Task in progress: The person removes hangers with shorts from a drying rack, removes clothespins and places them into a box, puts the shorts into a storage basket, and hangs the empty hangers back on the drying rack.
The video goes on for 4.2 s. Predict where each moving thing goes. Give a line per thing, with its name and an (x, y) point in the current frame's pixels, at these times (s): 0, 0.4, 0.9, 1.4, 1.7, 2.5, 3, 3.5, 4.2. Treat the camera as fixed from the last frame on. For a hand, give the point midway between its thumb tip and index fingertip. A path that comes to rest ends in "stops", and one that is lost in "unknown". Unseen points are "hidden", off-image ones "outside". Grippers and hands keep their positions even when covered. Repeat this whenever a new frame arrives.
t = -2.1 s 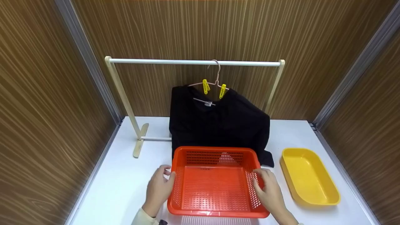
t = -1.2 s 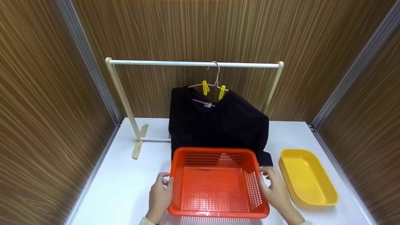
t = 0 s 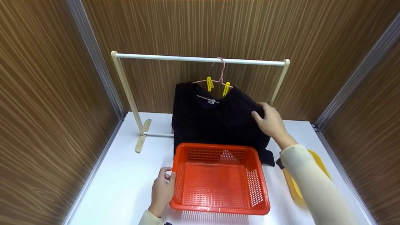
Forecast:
yellow clothespin: (209, 84) (208, 84) (208, 83) (208, 83) (209, 83) (210, 83) (210, 83) (210, 83) (216, 79)
right hand: (259, 106) (253, 107) (252, 113) (250, 115) (249, 115) (249, 114) (249, 114) (251, 114) (257, 113)

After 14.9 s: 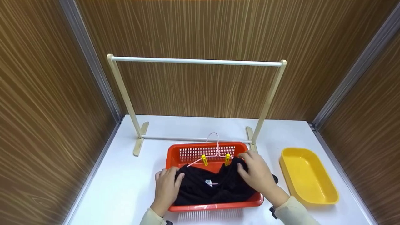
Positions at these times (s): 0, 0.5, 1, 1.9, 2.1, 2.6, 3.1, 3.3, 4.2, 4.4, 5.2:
right hand: (241, 158) (227, 157) (227, 160) (235, 163) (236, 162) (234, 163) (235, 163) stops

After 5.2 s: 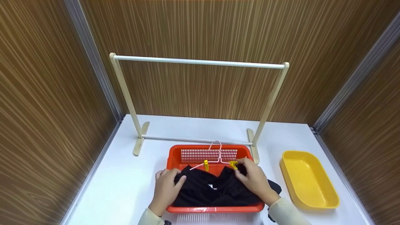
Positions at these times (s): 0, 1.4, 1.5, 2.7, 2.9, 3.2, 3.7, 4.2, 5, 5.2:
yellow clothespin: (234, 164) (234, 163) (234, 163) (234, 163) (234, 164) (234, 163) (242, 161) (287, 157) (308, 175) (309, 174)
right hand: (238, 164) (242, 163) (242, 163) (241, 164) (241, 164) (241, 163) (250, 159) (291, 156) (311, 171) (313, 171)

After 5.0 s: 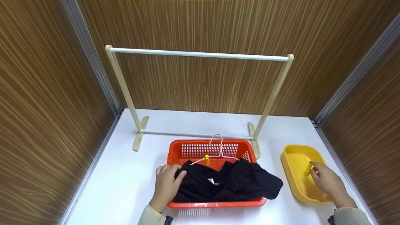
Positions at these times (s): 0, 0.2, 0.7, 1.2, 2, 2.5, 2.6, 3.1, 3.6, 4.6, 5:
yellow clothespin: (309, 169) (311, 168) (299, 173) stops
right hand: (313, 165) (314, 165) (312, 162) (283, 159) (252, 164) (251, 163) (251, 163) (251, 162) stops

